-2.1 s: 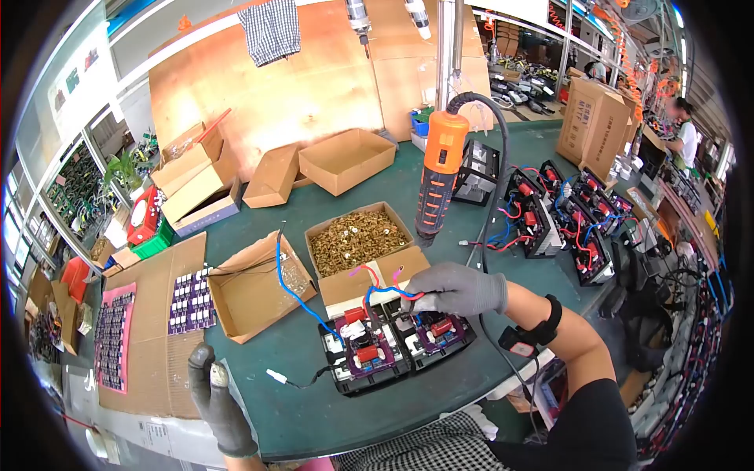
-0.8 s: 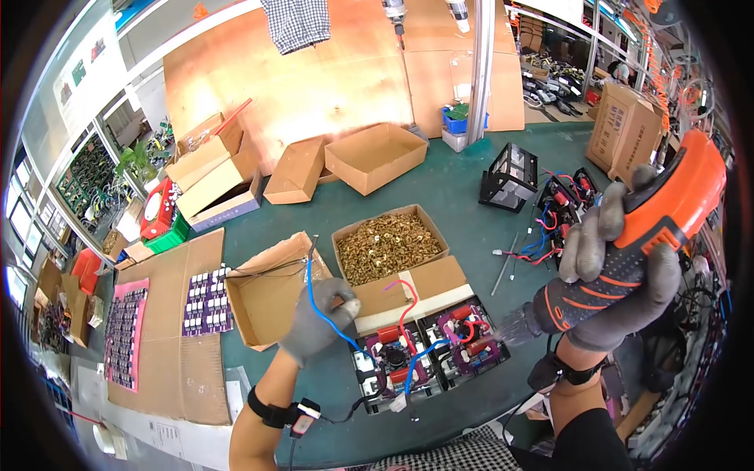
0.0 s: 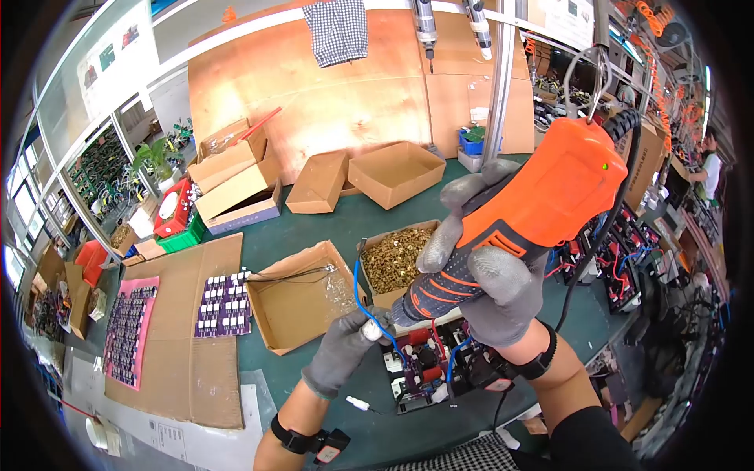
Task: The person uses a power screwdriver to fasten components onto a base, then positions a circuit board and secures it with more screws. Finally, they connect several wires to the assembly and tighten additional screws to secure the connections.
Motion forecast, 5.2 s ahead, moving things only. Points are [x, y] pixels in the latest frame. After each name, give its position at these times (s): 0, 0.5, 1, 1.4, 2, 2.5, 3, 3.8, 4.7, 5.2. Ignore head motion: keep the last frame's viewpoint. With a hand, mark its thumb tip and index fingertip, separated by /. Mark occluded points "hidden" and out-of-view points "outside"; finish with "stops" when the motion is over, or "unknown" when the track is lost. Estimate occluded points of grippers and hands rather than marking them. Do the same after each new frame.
orange power screwdriver: [518, 221] [527, 228] [448, 259] [448, 259] [414, 257] [399, 261] [545, 188] [567, 202] [540, 213] [540, 216]
left hand: [379, 328]/[393, 317] [373, 322]/[390, 323] [415, 385]/[400, 324] [422, 383]/[406, 332] [421, 382]/[418, 339] [422, 376]/[415, 345] [390, 281]/[397, 264] [408, 310]/[414, 300] [423, 321]/[414, 305] [424, 323]/[414, 309]
right hand: [477, 257]/[488, 159] [488, 281]/[489, 176] [401, 309]/[409, 235] [393, 313]/[399, 242] [378, 316]/[380, 254] [383, 318]/[378, 264] [533, 206]/[530, 142] [559, 228]/[554, 163] [521, 249]/[516, 176] [525, 262]/[515, 181]

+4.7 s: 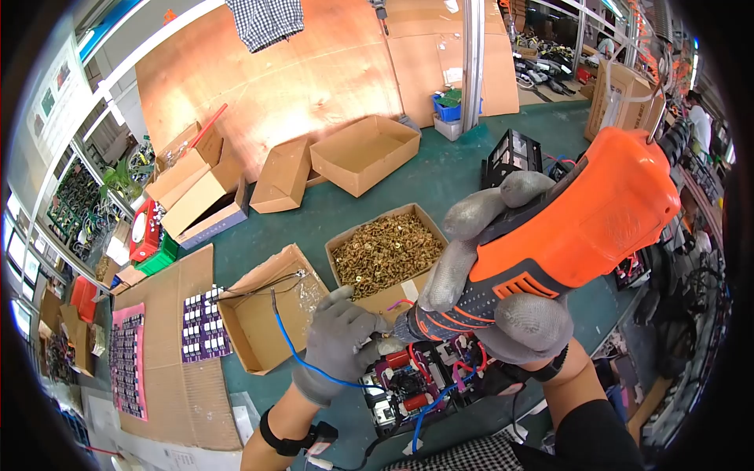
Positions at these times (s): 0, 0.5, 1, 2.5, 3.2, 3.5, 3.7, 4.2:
orange power screwdriver: [544, 241] [545, 255] [557, 251] [522, 261] [505, 263] [544, 226] [569, 217] [589, 206]
left hand: [398, 344]/[384, 328] [398, 348]/[384, 334] [404, 350]/[383, 328] [395, 365]/[409, 342] [382, 349]/[392, 332] [367, 325]/[362, 312] [368, 324]/[361, 312] [422, 325]/[413, 309]
right hand: [509, 318]/[503, 171] [512, 350]/[501, 186] [538, 345]/[512, 174] [449, 338]/[458, 238] [425, 339]/[432, 249] [499, 297]/[501, 175] [551, 274]/[533, 147] [589, 262]/[554, 119]

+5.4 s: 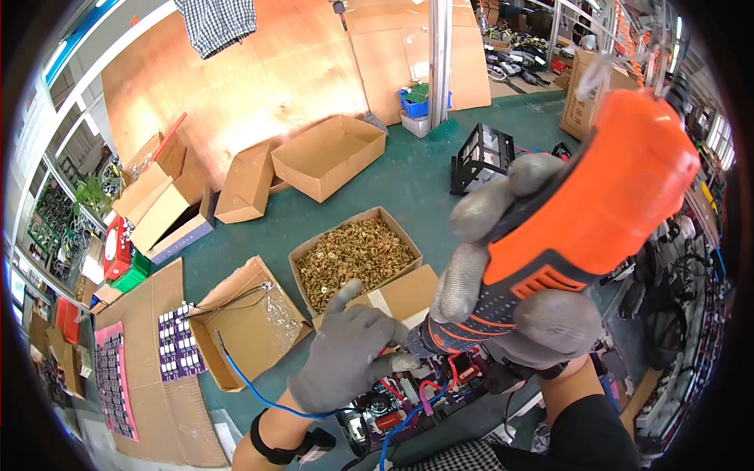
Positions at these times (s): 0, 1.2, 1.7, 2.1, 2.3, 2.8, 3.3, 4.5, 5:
orange power screwdriver: [565, 230] [495, 257] [486, 265] [488, 276] [490, 271] [523, 243] [580, 250] [619, 246] [643, 232]
left hand: [412, 364]/[406, 336] [430, 345]/[443, 319] [433, 344]/[445, 310] [431, 348]/[449, 315] [434, 346]/[452, 312] [351, 336]/[357, 326] [350, 341]/[358, 333] [396, 347]/[402, 312] [398, 358]/[404, 323]
right hand: [514, 318]/[500, 156] [406, 352]/[408, 248] [396, 353]/[400, 255] [401, 350]/[389, 279] [399, 354]/[400, 264] [455, 341]/[446, 204] [529, 325]/[512, 188] [613, 325]/[584, 159] [626, 316]/[598, 162]

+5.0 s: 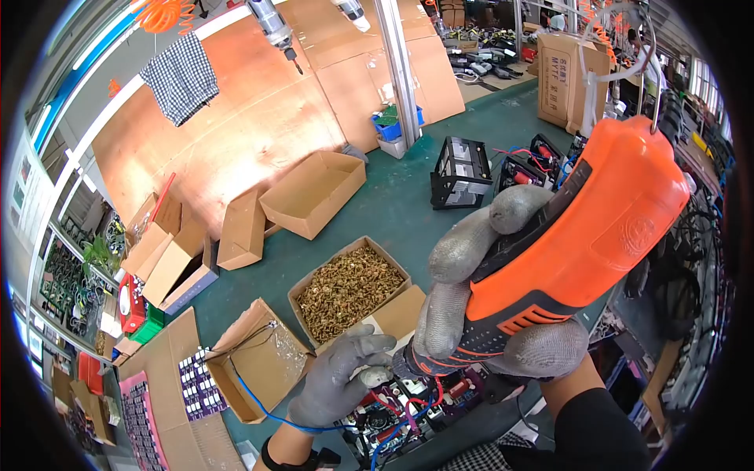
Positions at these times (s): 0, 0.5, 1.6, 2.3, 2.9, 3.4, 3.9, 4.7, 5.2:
orange power screwdriver: [560, 253] [561, 234] [488, 222] [537, 227] [519, 239] [512, 245] [555, 240] [494, 265] [491, 269]
left hand: [386, 377]/[386, 346] [393, 384]/[387, 358] [416, 374]/[448, 343] [357, 355]/[361, 339] [367, 344]/[371, 333] [377, 358]/[376, 333] [377, 362]/[372, 334] [376, 371]/[370, 339] [380, 378]/[370, 345]
right hand: [543, 345]/[501, 186] [524, 344]/[491, 179] [459, 294]/[448, 219] [503, 294]/[485, 183] [485, 311]/[468, 169] [493, 314]/[468, 156] [554, 313]/[510, 142] [510, 323]/[475, 167] [494, 344]/[463, 191]

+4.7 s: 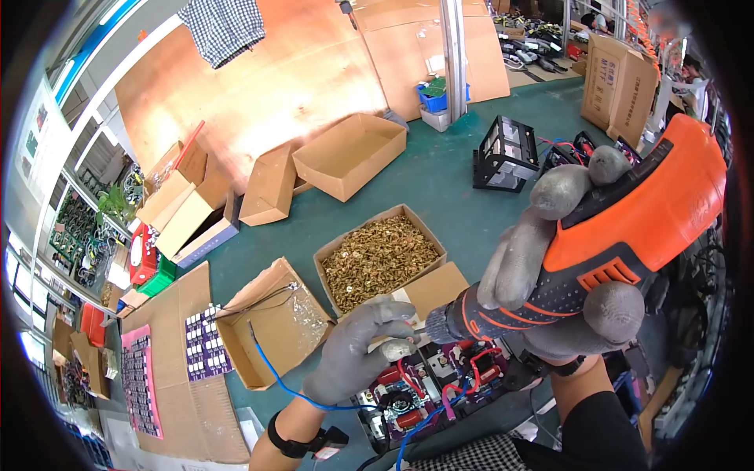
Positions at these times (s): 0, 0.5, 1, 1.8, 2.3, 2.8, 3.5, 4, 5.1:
orange power screwdriver: [601, 241] [602, 244] [631, 265] outside outside outside [333, 431] [463, 433] [645, 333]
thin black wire with white connector: [257, 304] [257, 304] [255, 300] outside [238, 463] outside outside [253, 468] hidden
left hand: [409, 349]/[409, 313] [414, 358]/[408, 321] [275, 308]/[274, 303] [301, 427]/[307, 432] [324, 434]/[332, 438] [375, 469]/[360, 435] [390, 468]/[383, 423] [385, 460]/[377, 419] [278, 343]/[279, 336]
right hand: [609, 304]/[586, 137] [596, 326]/[574, 158] [652, 299]/[637, 155] outside outside/[456, 445] outside/[323, 434] outside/[292, 448] outside/[288, 413] [645, 398]/[626, 189]

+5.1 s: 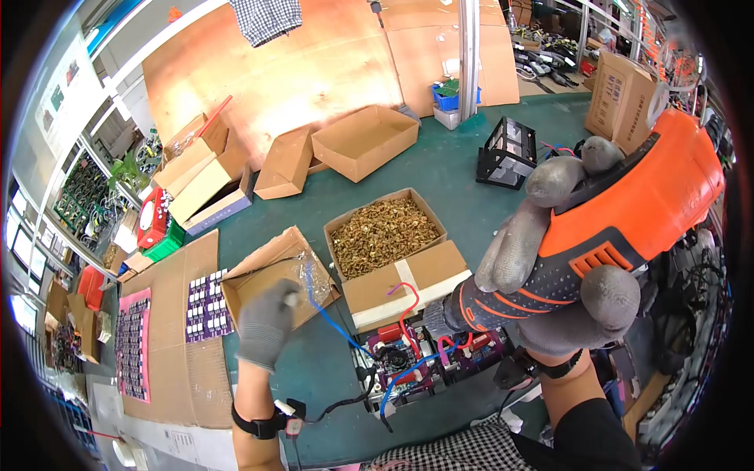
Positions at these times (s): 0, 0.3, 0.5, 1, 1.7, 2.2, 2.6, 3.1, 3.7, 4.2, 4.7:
orange power screwdriver: [601, 230] [596, 280] [605, 317] [646, 345] [521, 293] [474, 280] [598, 259] [571, 161] [588, 193] [687, 264] [665, 247]
left hand: [285, 297]/[286, 292] [323, 351]/[317, 331] [369, 378]/[364, 346] [392, 393]/[383, 362] [395, 422]/[367, 364] [413, 404]/[374, 355] [411, 404]/[372, 357] [373, 300]/[378, 283] [375, 295]/[387, 277] [406, 299]/[421, 295] [417, 306]/[430, 303]
right hand: [614, 279]/[573, 135] [639, 337]/[603, 118] [643, 384]/[643, 132] [655, 404]/[663, 158] [445, 365]/[456, 267] [415, 359]/[419, 276] [509, 355]/[504, 205] [594, 164]/[554, 94] [617, 255]/[538, 137] [688, 313]/[678, 221] [664, 300]/[645, 196]

